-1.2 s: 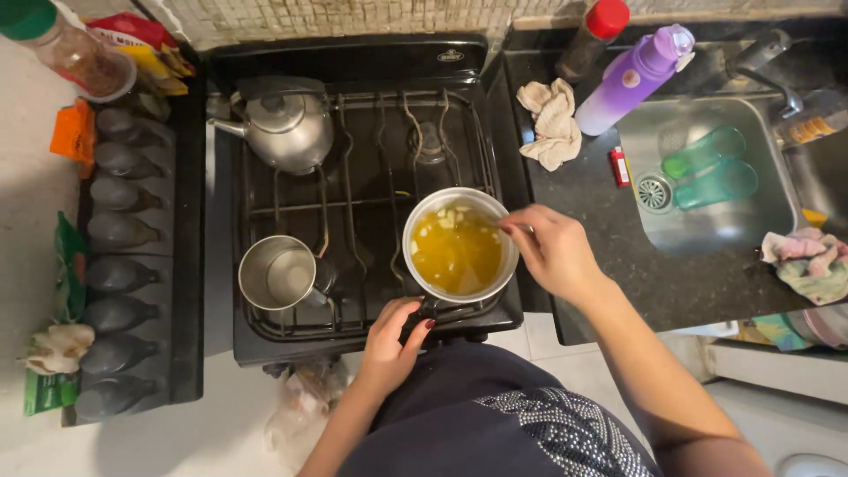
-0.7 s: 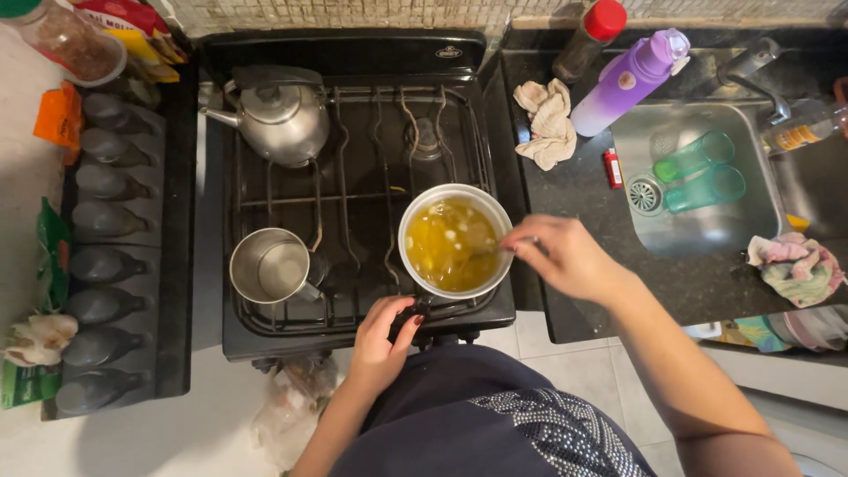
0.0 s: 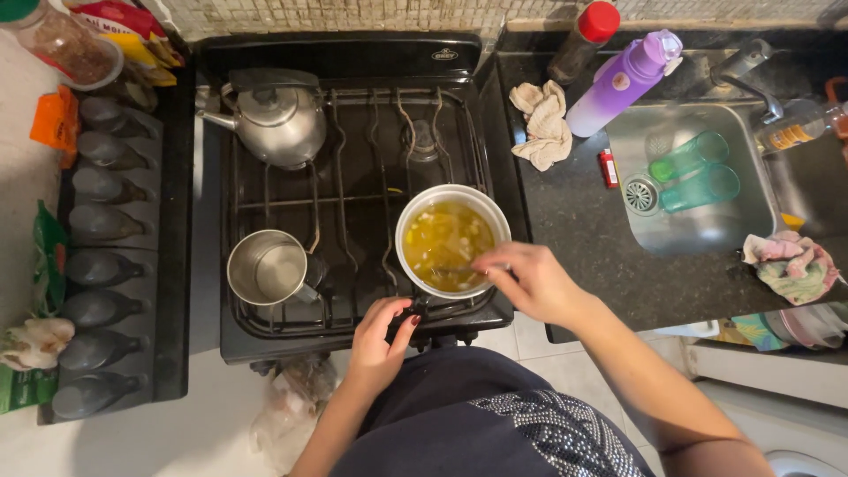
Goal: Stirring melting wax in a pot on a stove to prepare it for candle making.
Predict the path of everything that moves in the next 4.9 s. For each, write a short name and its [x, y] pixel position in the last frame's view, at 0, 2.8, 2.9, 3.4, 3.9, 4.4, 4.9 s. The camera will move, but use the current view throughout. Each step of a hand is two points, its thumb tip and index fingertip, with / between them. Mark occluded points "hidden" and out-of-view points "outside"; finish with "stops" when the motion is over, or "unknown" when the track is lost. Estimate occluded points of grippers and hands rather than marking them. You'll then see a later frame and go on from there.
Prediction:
metal stirring utensil: [470, 270] [492, 257] [488, 269] [490, 221] [495, 252] [496, 270] [496, 240]
left hand: [414, 317]/[407, 301] outside outside/[515, 464] [411, 320]/[394, 293] [421, 311]/[409, 297] stops
right hand: [485, 276]/[479, 271] [505, 255]/[497, 249] [507, 268]/[499, 263] [512, 226]/[503, 219] [514, 255]/[505, 249] [510, 267]/[503, 262] [512, 241]/[505, 235]

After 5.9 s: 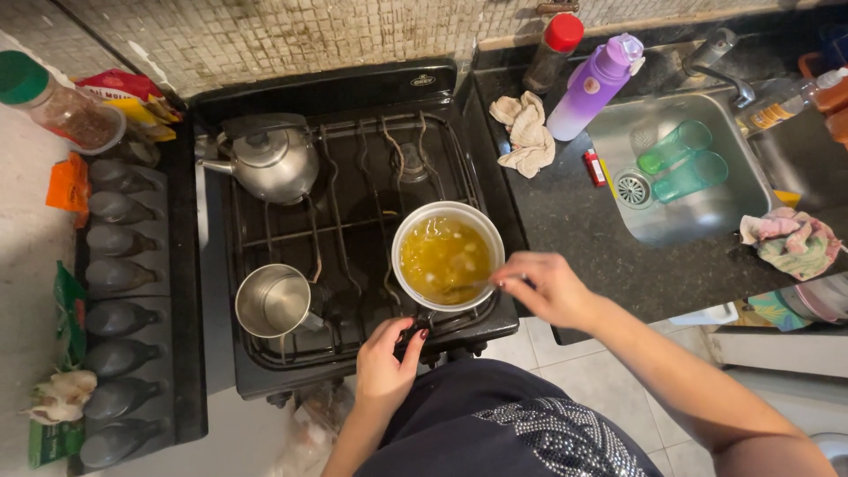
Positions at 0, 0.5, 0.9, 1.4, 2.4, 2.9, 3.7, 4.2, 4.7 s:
metal stirring utensil: [482, 284] [482, 276] [490, 243] [484, 273] [473, 236] [472, 272] [501, 248] [486, 262] [482, 265]
right hand: [502, 284]/[496, 281] [505, 278]/[499, 274] [508, 251]/[502, 245] [502, 277]/[496, 273] [493, 236]/[486, 232] [487, 270]/[480, 266] [539, 212]/[530, 221] [494, 256]/[494, 249] [486, 250]/[488, 243]

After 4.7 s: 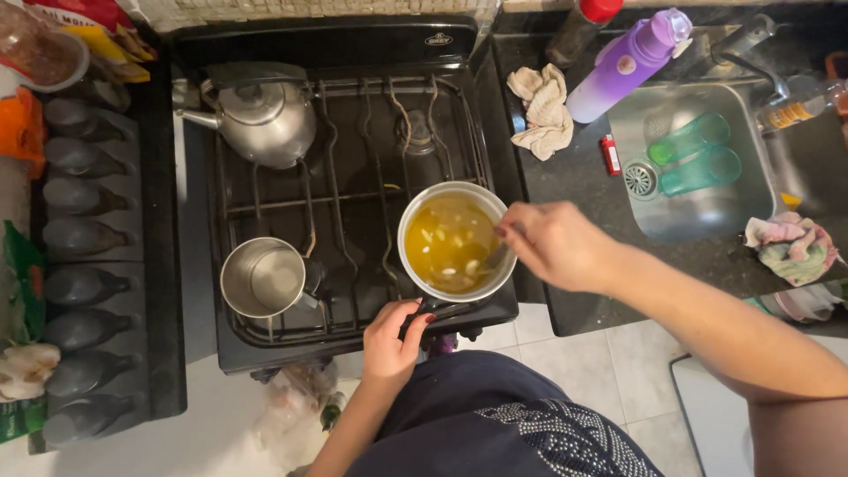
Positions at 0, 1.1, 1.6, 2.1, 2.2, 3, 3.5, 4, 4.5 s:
metal stirring utensil: [498, 252] [489, 249] [485, 281] [511, 245] [503, 279] [458, 271] [466, 231] [491, 287] [482, 253]
left hand: [427, 315]/[418, 305] [432, 317]/[420, 307] [428, 316]/[419, 306] [427, 316]/[418, 305] [427, 316]/[419, 304] [428, 317]/[415, 304] [428, 318]/[414, 304] [429, 315]/[417, 303] [477, 289]/[478, 241]
right hand: [505, 236]/[507, 228] [508, 252]/[502, 248] [499, 282]/[494, 276] [520, 244]/[517, 238] [518, 268]/[516, 264] [469, 264]/[463, 258] [485, 233]/[477, 227] [507, 289]/[502, 282] [490, 250]/[498, 245]

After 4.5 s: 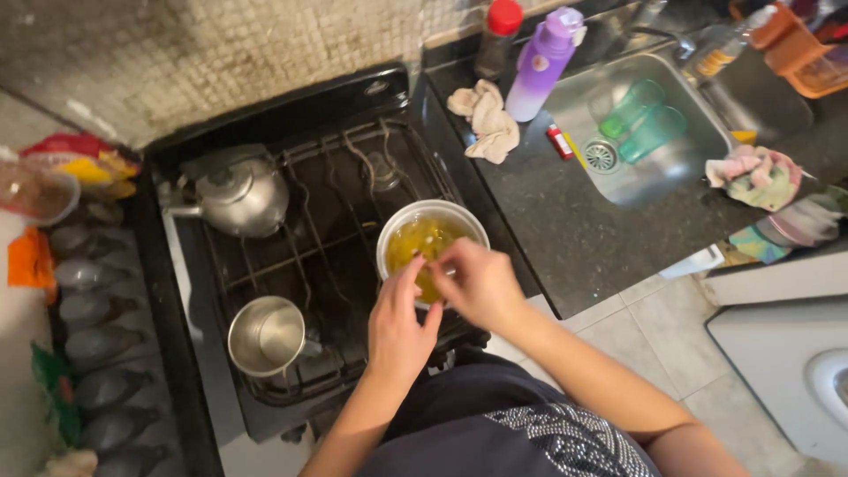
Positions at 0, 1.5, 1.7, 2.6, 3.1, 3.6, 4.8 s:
metal stirring utensil: [431, 269] [428, 253] [449, 278] [451, 256] [422, 277] [421, 257] [443, 274]
left hand: [436, 302]/[419, 259] [426, 254]/[430, 245] [438, 276]/[441, 268] [439, 256]/[442, 248] [413, 274]/[415, 267] [408, 257]/[410, 248] [430, 276]/[433, 269]
right hand: [439, 264]/[445, 257] [586, 253]/[612, 240] stops

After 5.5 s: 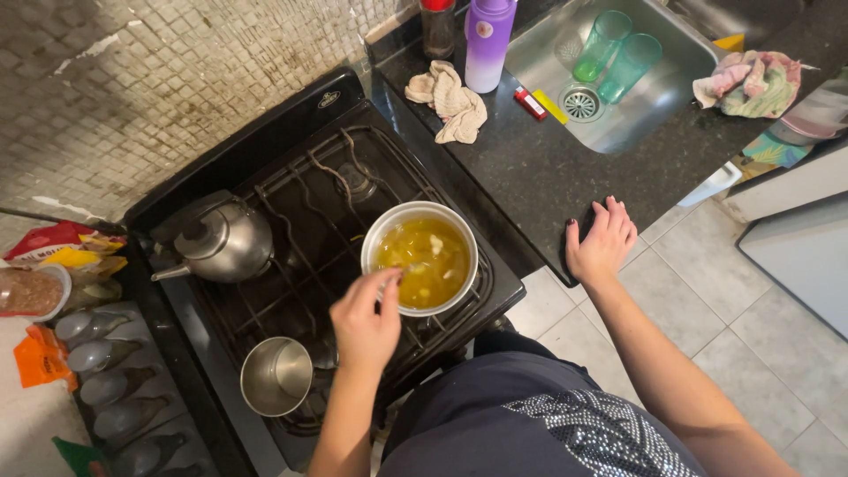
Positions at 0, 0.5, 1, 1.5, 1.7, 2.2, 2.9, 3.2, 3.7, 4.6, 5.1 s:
metal stirring utensil: [400, 272] [405, 257] [420, 289] [391, 269] [411, 293] [378, 266] [388, 280] [398, 265] [379, 288] [377, 267] [414, 302]
left hand: [392, 278]/[394, 269] [394, 265]/[394, 255] [411, 295]/[413, 284] [383, 278]/[383, 267] [402, 298]/[401, 287] [368, 279]/[367, 269] [373, 287]/[373, 279] [389, 273]/[388, 263] [374, 287]/[373, 282] [366, 278]/[365, 270] [408, 302]/[408, 294]

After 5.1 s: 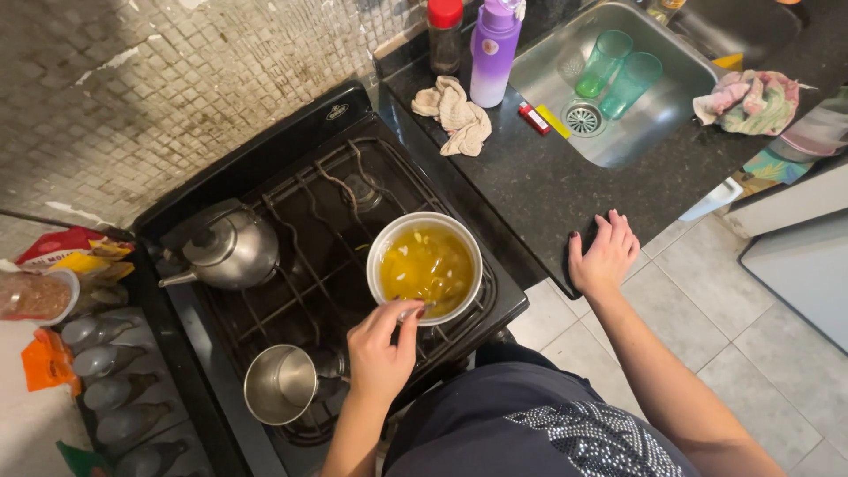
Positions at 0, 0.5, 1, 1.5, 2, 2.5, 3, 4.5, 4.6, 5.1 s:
metal stirring utensil: [419, 309] [403, 266] [389, 302] [422, 305] [383, 274] [430, 308] [395, 274] [394, 269] [379, 281] [423, 300]
left hand: [413, 310]/[413, 301] [393, 275]/[394, 264] [381, 297]/[381, 291] [418, 309]/[419, 300] [372, 281]/[371, 274] [419, 312]/[417, 303] [383, 283]/[382, 274] [379, 283]/[377, 274] [371, 289]/[369, 282] [413, 304]/[414, 295]

